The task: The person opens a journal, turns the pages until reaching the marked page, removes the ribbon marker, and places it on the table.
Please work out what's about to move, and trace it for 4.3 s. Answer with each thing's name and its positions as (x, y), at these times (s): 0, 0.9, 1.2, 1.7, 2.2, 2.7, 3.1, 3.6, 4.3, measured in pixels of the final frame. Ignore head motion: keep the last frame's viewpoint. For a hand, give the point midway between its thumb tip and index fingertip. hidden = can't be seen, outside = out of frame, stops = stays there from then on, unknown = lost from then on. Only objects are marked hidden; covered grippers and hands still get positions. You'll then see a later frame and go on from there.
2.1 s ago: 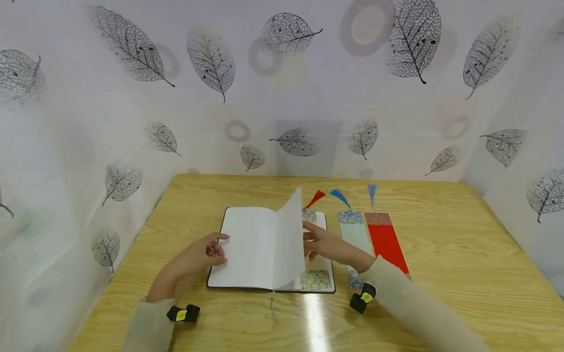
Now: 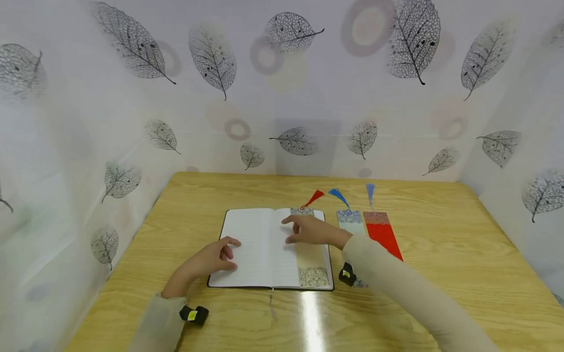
cream bookmark with red tassel: (308, 249) (309, 248) (309, 248) (312, 249) (319, 236) (364, 201) (394, 216) (414, 241) (414, 249)
right hand: (283, 233) (309, 219) (313, 218) (317, 217) (325, 200) (378, 170) (413, 188) (421, 210) (411, 225)

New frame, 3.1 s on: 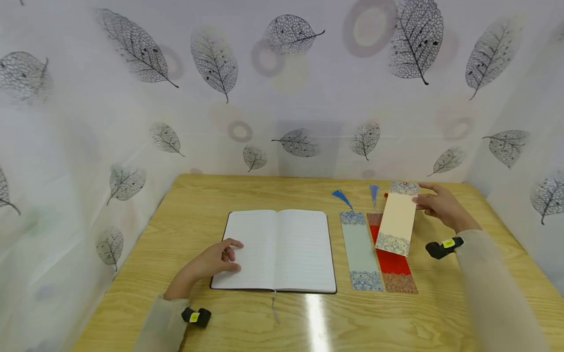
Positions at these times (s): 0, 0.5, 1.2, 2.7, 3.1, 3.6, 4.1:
black hardcover journal: (276, 250) (275, 251) (275, 251) (275, 248) (291, 247) (306, 247) (306, 251)
cream bookmark with red tassel: (397, 218) (418, 244) (419, 251) (424, 253) stops
left hand: (241, 258) (241, 258) (241, 258) (221, 228) (255, 217) (309, 242) (317, 271)
right hand: (417, 189) (425, 211) (416, 227) (431, 217) (421, 224) (416, 228) (405, 231)

